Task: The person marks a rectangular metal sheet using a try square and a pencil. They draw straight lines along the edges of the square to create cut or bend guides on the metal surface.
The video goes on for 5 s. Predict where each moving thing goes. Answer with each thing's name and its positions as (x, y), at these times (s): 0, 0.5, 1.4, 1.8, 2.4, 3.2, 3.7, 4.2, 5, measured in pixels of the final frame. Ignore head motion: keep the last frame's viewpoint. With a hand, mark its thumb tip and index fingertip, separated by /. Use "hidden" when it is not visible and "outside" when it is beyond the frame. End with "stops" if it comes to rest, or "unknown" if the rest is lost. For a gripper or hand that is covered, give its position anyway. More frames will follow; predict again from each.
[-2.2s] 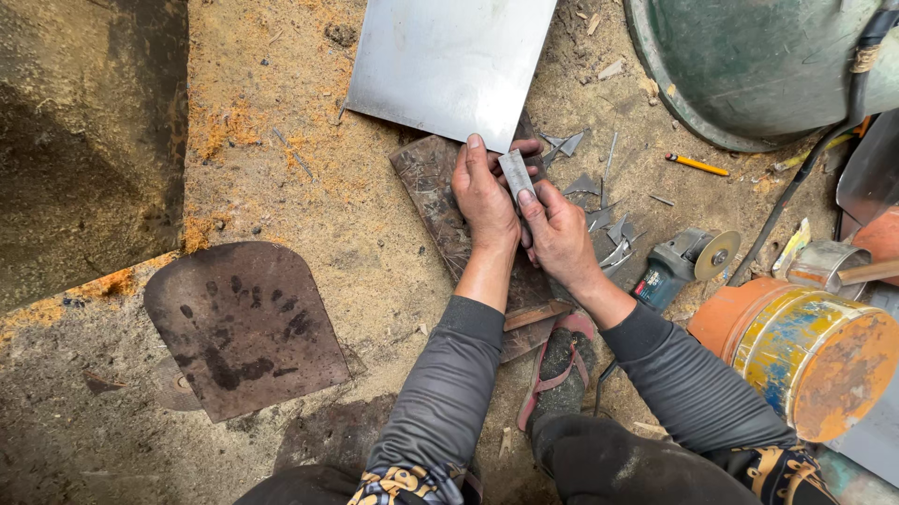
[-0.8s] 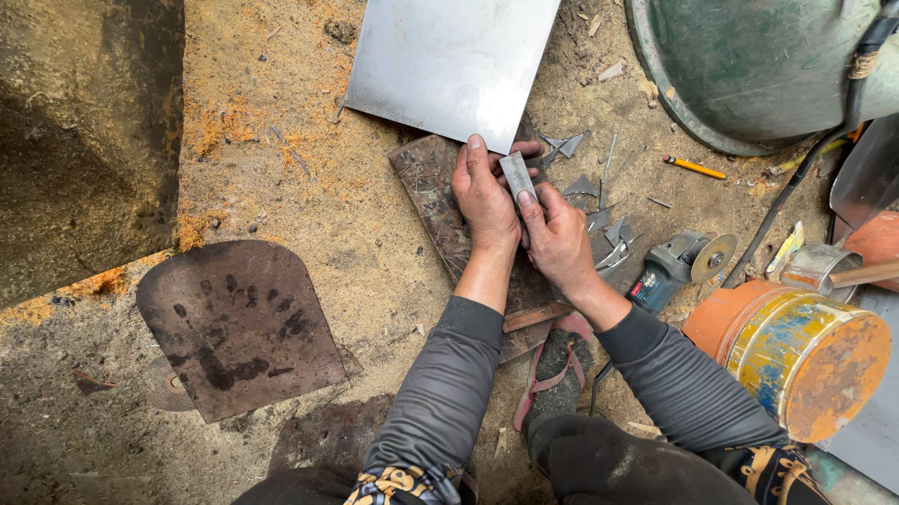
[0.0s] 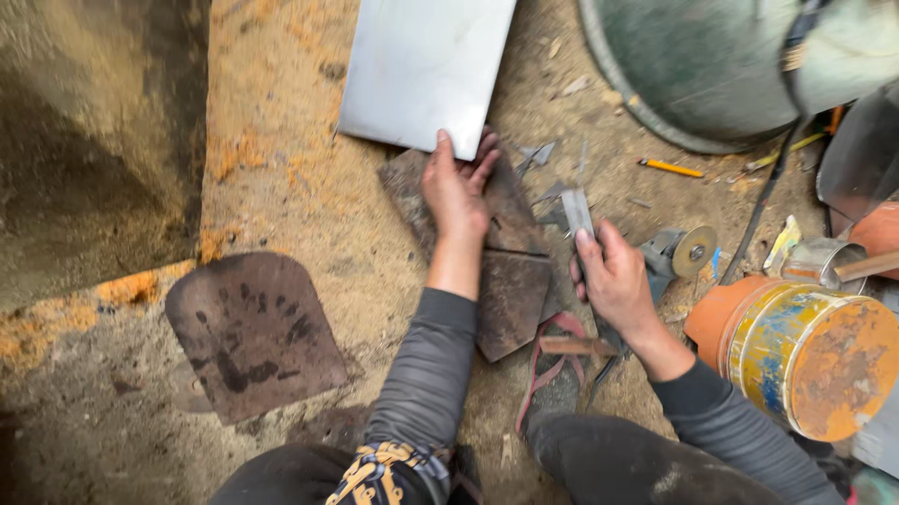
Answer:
rectangular metal sheet: (433, 35) outside (529, 150) (529, 150) (531, 150) (528, 155) (523, 157) stops
stack of metal sheets with cardboard-wrapped end: (433, 35) outside (533, 144) (533, 144) (534, 149) (533, 155) (529, 158) (528, 158) (534, 164)
try square: (593, 281) (625, 339) (597, 371) (582, 380) (581, 386) (579, 382) (581, 380) (587, 378) (591, 372)
left hand: (439, 134)/(460, 129) (429, 185)/(441, 166) (496, 371)/(462, 368) (419, 251)/(384, 263) (429, 256)/(408, 270) (426, 253)/(406, 273) (423, 247)/(405, 266) (421, 248)/(400, 268) (431, 266)/(404, 280)
right hand: (578, 232)/(585, 254) (626, 292)/(615, 300) (597, 315)/(583, 327) (578, 323)/(565, 337) stops

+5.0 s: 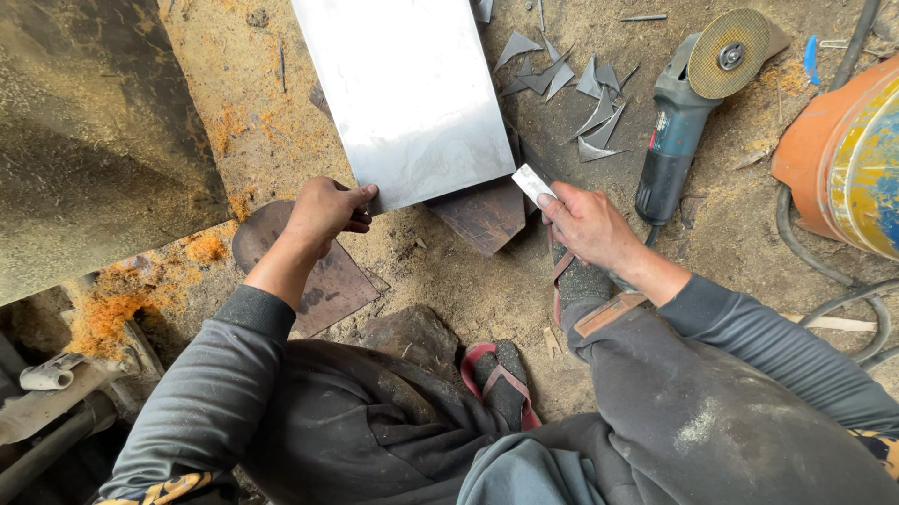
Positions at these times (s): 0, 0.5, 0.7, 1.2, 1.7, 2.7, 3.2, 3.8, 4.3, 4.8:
rectangular metal sheet: (395, 53) (395, 54) (382, 43) (338, 7) (356, 0) outside (395, 29) (410, 44) (432, 93) (384, 137)
stack of metal sheets with cardboard-wrapped end: (395, 50) (394, 51) (381, 40) outside outside stops
try square: (590, 245) (581, 237) (579, 233) (588, 195) (566, 161) hidden hidden hidden hidden (631, 165)
left hand: (373, 188)/(363, 207) (378, 190)/(366, 209) (372, 179)/(361, 200) (323, 152)/(338, 156) (346, 150)/(363, 151) (373, 156)/(387, 149) (400, 187)/(417, 178) (445, 208)/(457, 207) (465, 276)/(486, 263) (403, 313)/(425, 298)
right hand: (541, 196)/(552, 221) (529, 192)/(543, 213) (528, 200)/(542, 218) (549, 154)/(547, 164) (520, 158)/(538, 147) (526, 128)/(509, 120) (546, 117)/(524, 124) (535, 125)/(516, 137) (540, 141)/(520, 150) (616, 86)/(609, 114)

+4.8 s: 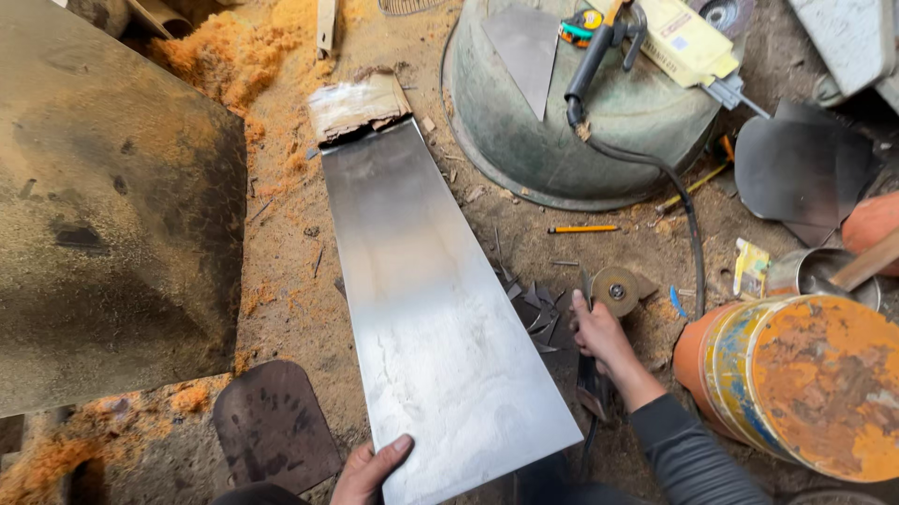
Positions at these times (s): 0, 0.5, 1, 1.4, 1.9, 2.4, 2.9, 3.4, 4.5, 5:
rectangular metal sheet: (426, 295) (433, 297) (455, 237) (550, 16) outside outside outside (575, 131) (798, 252) (524, 248)
stack of metal sheets with cardboard-wrapped end: (362, 112) (362, 112) (362, 112) (420, 242) (405, 229) (398, 214) (430, 240) (406, 248) hidden hidden
try square: (590, 351) (550, 333) stops
left hand: (404, 439)/(420, 433) (444, 449)/(450, 439) (482, 417)/(488, 411) (439, 388)/(455, 396) (414, 370)/(430, 376) (409, 350)/(425, 355) (428, 338)/(415, 360) (365, 322)/(375, 344) (471, 40)/(471, 56) (407, 288)/(442, 299)
right hand: (578, 295)/(573, 313) (529, 349)/(532, 362) (558, 305)/(542, 322) (621, 74)/(617, 115) outside/(614, 9) outside (625, 9)/(632, 34) (672, 185)/(649, 205) outside (659, 333)/(656, 333)

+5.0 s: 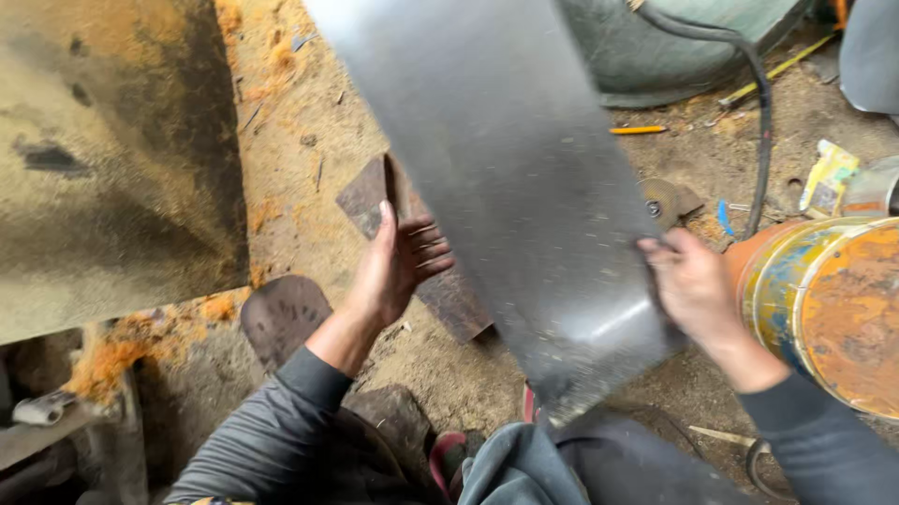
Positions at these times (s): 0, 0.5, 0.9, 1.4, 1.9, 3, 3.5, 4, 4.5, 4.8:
rectangular metal sheet: (506, 161) (415, 196) (386, 186) (382, 199) (382, 199) (435, 215) (417, 209) (361, 216) (374, 231) (375, 237)
try square: (543, 257) (543, 257) (543, 257) (562, 259) (774, 180) hidden hidden hidden hidden hidden
left hand: (371, 215)/(417, 223) (393, 245)/(400, 266) (382, 269)/(350, 291) (404, 351)/(385, 339) (434, 392)/(430, 363) (418, 310)/(381, 328) (408, 281)/(406, 293) (408, 294)/(416, 310) (293, 238)/(285, 256) (271, 251)/(261, 265)
right hand: (649, 248)/(647, 248) (512, 267)/(538, 276) (535, 284)/(560, 289) (544, 300)/(572, 302) (713, 239)/(731, 257) (617, 292)/(644, 294) (547, 329)/(562, 322) (538, 242)/(557, 241) (526, 218)/(549, 225) (501, 210)/(536, 223)

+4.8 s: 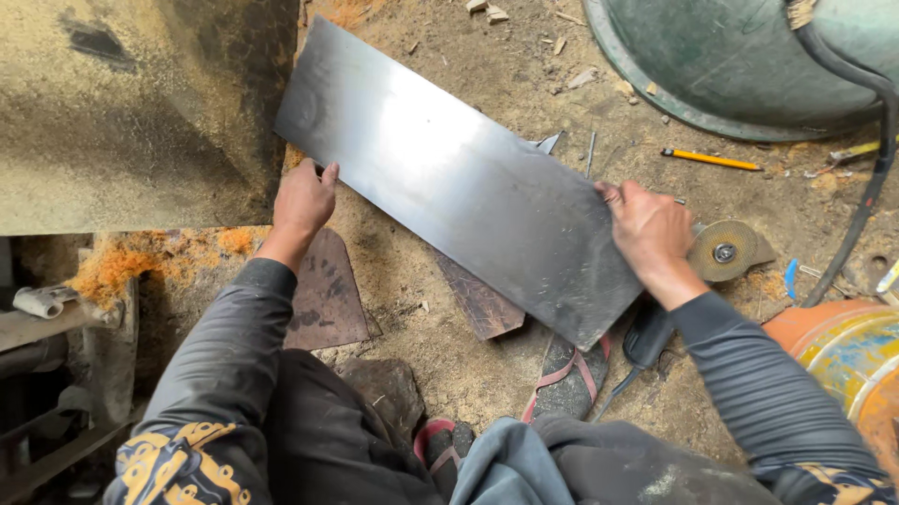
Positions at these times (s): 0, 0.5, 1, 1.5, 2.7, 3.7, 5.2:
rectangular metal sheet: (457, 182) (497, 184) (500, 188) (500, 168) (477, 194) (638, 257) (638, 257)
yellow pencil: (712, 160) (712, 160) (712, 160) (712, 160) (793, 158) outside hidden
angle grinder: (688, 288) (688, 288) (688, 288) (733, 256) (741, 398) (741, 398) outside
left hand: (337, 165)/(320, 177) (303, 190)/(276, 196) (331, 234)/(308, 238) (351, 231)/(329, 249) (331, 263)/(311, 288) (633, 236)/(634, 176) (869, 476)/(834, 476)
right hand: (598, 191)/(626, 215) (599, 88)/(629, 91) (700, 93)/(722, 73) (684, 273)/(725, 285) (806, 178)/(827, 159) outside outside

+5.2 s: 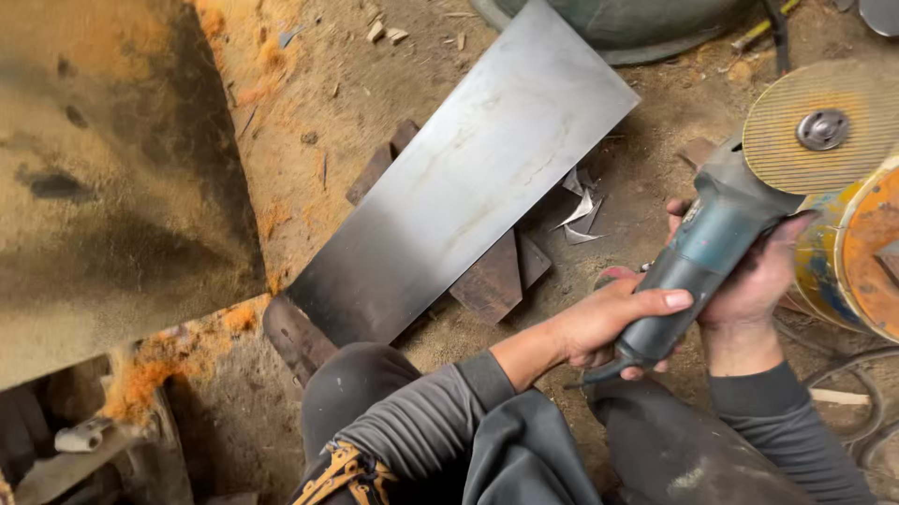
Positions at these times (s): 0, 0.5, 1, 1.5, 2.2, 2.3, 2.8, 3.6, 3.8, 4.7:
yellow pencil: hidden hidden (645, 245) (630, 177) (638, 177) stops
angle grinder: (723, 231) (647, 219) (564, 186) (566, 195) stops
left hand: (675, 294)/(682, 311) (648, 314)/(639, 291) (569, 271)/(542, 253) (563, 276)/(533, 258) stops
right hand: (808, 225)/(703, 193) (719, 206)/(642, 200) (663, 203)/(640, 209) (644, 184)/(645, 188) (642, 189)/(645, 196) (640, 189)/(645, 194) (640, 189)/(651, 191) (647, 187)/(652, 186) stops

